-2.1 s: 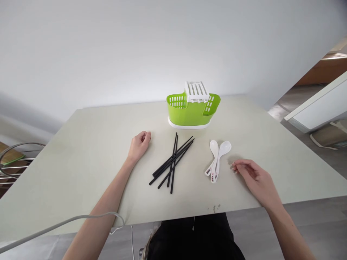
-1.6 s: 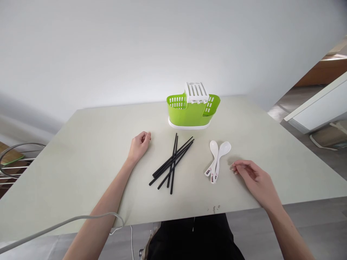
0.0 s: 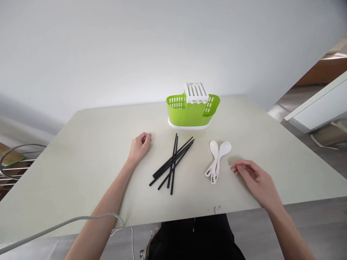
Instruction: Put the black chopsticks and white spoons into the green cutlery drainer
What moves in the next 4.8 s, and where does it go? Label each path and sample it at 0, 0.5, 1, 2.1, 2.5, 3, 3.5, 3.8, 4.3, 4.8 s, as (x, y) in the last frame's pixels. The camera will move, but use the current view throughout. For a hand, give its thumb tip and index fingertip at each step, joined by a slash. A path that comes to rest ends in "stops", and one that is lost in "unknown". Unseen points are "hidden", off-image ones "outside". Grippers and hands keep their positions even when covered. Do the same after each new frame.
left hand: (151, 135)/(149, 143) (151, 134)/(149, 143) (151, 135)/(148, 144) (172, 158)/(165, 160) (171, 160)/(166, 161) (170, 159)/(165, 160) (170, 161)/(166, 160) (169, 162)/(166, 160) (166, 159)/(165, 159) (166, 160)/(164, 158)
right hand: (238, 166)/(235, 166) (238, 165)/(235, 166) (237, 166)/(235, 166) (233, 169)/(229, 169) (232, 169)/(229, 169) (230, 145)/(226, 138) (204, 125)/(202, 112) (205, 128)/(202, 114) (211, 133)/(207, 121) (218, 134)/(220, 119)

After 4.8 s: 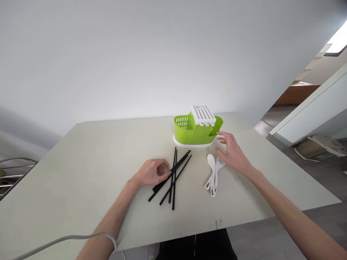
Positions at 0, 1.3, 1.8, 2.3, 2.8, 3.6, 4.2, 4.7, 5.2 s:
pair of black chopsticks: (172, 171) (172, 172) (173, 167) (174, 154) (175, 153) (181, 165) (180, 167) (179, 166) (205, 96)
left hand: (170, 173)/(168, 172) (165, 177)/(166, 175) (169, 171)/(165, 175) (168, 162)/(165, 169) (169, 163)/(168, 169) (172, 175)/(172, 179) (172, 177)/(168, 181) (172, 176)/(169, 181) (149, 144)/(160, 151)
right hand: (217, 148)/(218, 135) (246, 172)/(249, 168) (246, 171)/(248, 168) (245, 170)/(244, 167) (204, 171)/(198, 167) (191, 149)/(185, 153) (188, 152)/(182, 158) (191, 149)/(195, 157) (218, 78)/(219, 87)

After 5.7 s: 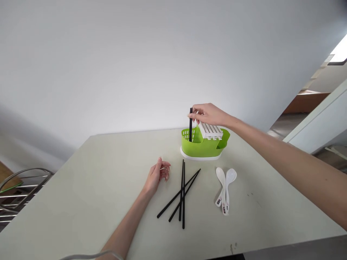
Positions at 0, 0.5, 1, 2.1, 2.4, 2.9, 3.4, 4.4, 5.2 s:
pair of black chopsticks: (191, 127) (182, 126) stops
pair of black chopsticks: (181, 194) (181, 194) (181, 194) (181, 194) (181, 194) (182, 192) (181, 190) (180, 177) (177, 181)
left hand: (162, 158)/(170, 167) (161, 157)/(169, 168) (164, 158)/(169, 168) (166, 159)/(169, 168) (179, 174)/(177, 176) (190, 196)/(180, 189) (184, 191)/(179, 191) (182, 178)/(177, 186) (178, 178)/(177, 189)
right hand: (187, 117)/(194, 120) (177, 119)/(184, 120) (179, 118)/(184, 120) (189, 130)/(185, 130) (201, 178)/(205, 183) (235, 182)/(231, 181) (249, 172)/(247, 172) (210, 172)/(208, 172) (181, 165)/(175, 168)

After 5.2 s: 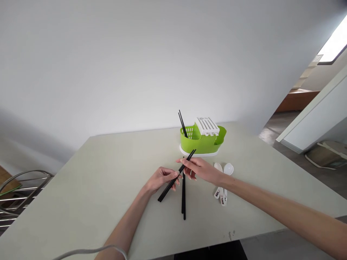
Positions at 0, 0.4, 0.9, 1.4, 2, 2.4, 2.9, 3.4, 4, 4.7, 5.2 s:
pair of black chopsticks: (177, 176) (175, 175) (177, 168) (192, 103) (179, 125) (181, 124) (182, 124) (188, 122) stops
pair of black chopsticks: (184, 189) (184, 189) (184, 189) (184, 189) (184, 189) (184, 189) (184, 189) (184, 189) (184, 189) (190, 181) (173, 154)
left hand: (179, 172)/(178, 183) (178, 171)/(178, 180) (174, 167)/(176, 176) (166, 156)/(171, 164) (173, 162)/(173, 166) (178, 163)/(176, 169) (176, 161)/(174, 167) (161, 157)/(151, 166) (161, 157)/(151, 166) (162, 156)/(153, 166) (167, 156)/(158, 166)
right hand: (181, 159)/(175, 163) (179, 158)/(181, 163) (182, 144)/(189, 152) (190, 88)/(198, 93) (175, 119)/(181, 120) (174, 118)/(181, 119) (177, 116)/(179, 115) (187, 122)/(191, 127) (184, 178)/(196, 181) (182, 179)/(178, 179) (168, 147)/(172, 153)

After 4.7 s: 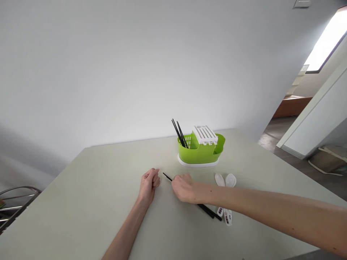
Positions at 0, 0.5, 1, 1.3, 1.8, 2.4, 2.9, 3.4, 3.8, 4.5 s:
pair of black chopsticks: (191, 196) (170, 167) (172, 168) (172, 168) (170, 172) (179, 141) (184, 123) (179, 134) (180, 135) (184, 134)
left hand: (160, 169)/(150, 179) (164, 168)/(156, 180) (174, 178)/(171, 182) (176, 180)/(172, 190) (176, 182)/(171, 192) (173, 177)/(172, 167) (174, 176)/(174, 173) (177, 179)/(176, 179) (177, 180)/(176, 181) (178, 180)/(177, 184)
right hand: (182, 194)/(177, 193) (165, 159)/(170, 165) (169, 161)/(177, 165) (169, 165)/(174, 169) (167, 172)/(172, 175) (174, 123)/(188, 131) (176, 110)/(185, 116) (170, 129)/(177, 131) (173, 128)/(173, 127) (229, 166)/(226, 168)

